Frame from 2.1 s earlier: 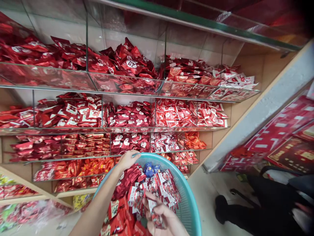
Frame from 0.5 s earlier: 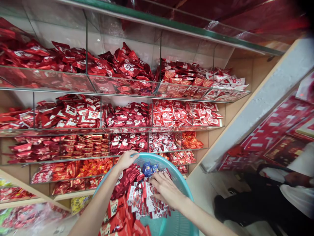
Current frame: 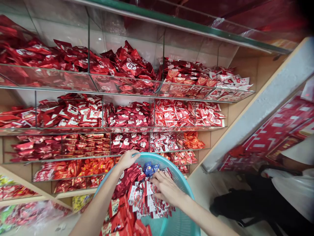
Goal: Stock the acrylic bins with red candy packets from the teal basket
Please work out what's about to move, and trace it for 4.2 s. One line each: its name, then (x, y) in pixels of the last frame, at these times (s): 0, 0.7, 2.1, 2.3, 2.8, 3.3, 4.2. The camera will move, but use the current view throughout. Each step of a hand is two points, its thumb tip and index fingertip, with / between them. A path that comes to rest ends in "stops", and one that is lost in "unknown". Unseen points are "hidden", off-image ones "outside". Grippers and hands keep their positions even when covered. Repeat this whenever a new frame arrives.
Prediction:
right hand: (154, 196)/(150, 182) (154, 199)/(150, 185) (153, 192)/(153, 193) (152, 189)/(154, 190) (148, 180)/(148, 180) (147, 180)/(144, 178) (136, 205)/(133, 184)

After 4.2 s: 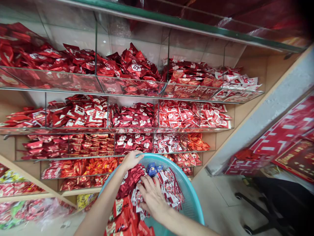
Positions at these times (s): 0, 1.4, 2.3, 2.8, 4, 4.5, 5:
red and white candy packet: hidden (179, 146) (180, 154) (167, 183) hidden hidden hidden
right hand: (140, 206)/(137, 185) (178, 147)/(177, 148) (179, 151)/(179, 148) (168, 181)/(165, 182) (177, 193)/(170, 172) (173, 164)/(171, 156) (159, 149)/(166, 147)

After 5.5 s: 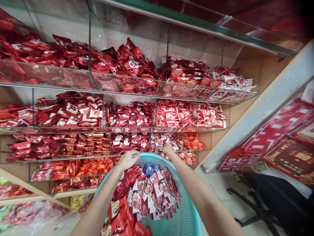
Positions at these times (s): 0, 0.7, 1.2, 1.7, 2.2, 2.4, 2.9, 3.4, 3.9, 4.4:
red and white candy packet: hidden (174, 144) (171, 162) (166, 163) (162, 167) (161, 169) (162, 173) (166, 174) (167, 175) hidden
right hand: (158, 147)/(163, 148) (172, 145)/(174, 147) (173, 157)/(171, 154) (168, 163)/(167, 158) (166, 164)/(167, 161) (166, 165)/(166, 160) (168, 168)/(167, 162) (173, 170)/(169, 165) (174, 171)/(170, 167) (177, 148)/(176, 144)

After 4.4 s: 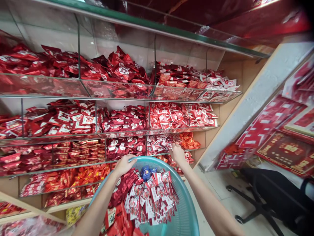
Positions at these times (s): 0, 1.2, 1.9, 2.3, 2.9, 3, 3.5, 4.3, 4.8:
red and white candy packet: hidden (170, 148) (159, 173) (157, 175) (155, 180) (154, 181) (153, 183) (152, 184) hidden
right hand: (173, 149)/(172, 146) (168, 147)/(173, 143) (164, 164)/(160, 161) (160, 172)/(159, 170) (156, 175)/(158, 170) (156, 177)/(157, 170) (156, 179)/(155, 173) (157, 178)/(158, 173) (167, 176)/(165, 173)

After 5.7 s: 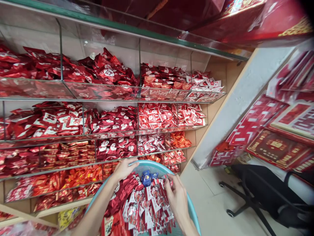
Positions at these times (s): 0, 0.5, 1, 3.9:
teal plastic basket: (142, 210) (159, 187) (172, 179) (175, 190)
left hand: (139, 163)/(139, 159) (154, 153)/(154, 151) (161, 150)/(159, 148) (143, 153)/(141, 152)
right hand: (168, 180)/(166, 177) (187, 168)/(183, 165) (197, 160)/(192, 158) (213, 187)/(212, 186)

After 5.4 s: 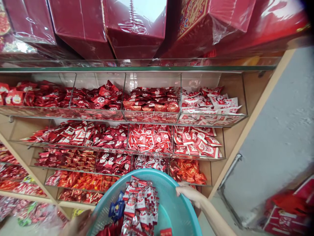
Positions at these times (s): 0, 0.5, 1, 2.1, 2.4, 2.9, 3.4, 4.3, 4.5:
teal plastic basket: (146, 215) (148, 205) (150, 204) (147, 205) (147, 205) (148, 205) (147, 204) (150, 210) (150, 214)
red candy packet with round white logo: hidden hidden hidden hidden hidden (166, 143) (164, 140) (158, 196) (159, 201)
left hand: (97, 210)/(96, 206) (142, 165)/(141, 171) (144, 168)/(140, 175) stops
right hand: (179, 194)/(177, 193) (178, 193)/(175, 192) (176, 192)/(174, 191) (174, 157)/(172, 153) (166, 145)/(161, 142) (169, 141)/(167, 143) (169, 143)/(171, 147) (162, 193)/(164, 193) (162, 196)/(162, 194)

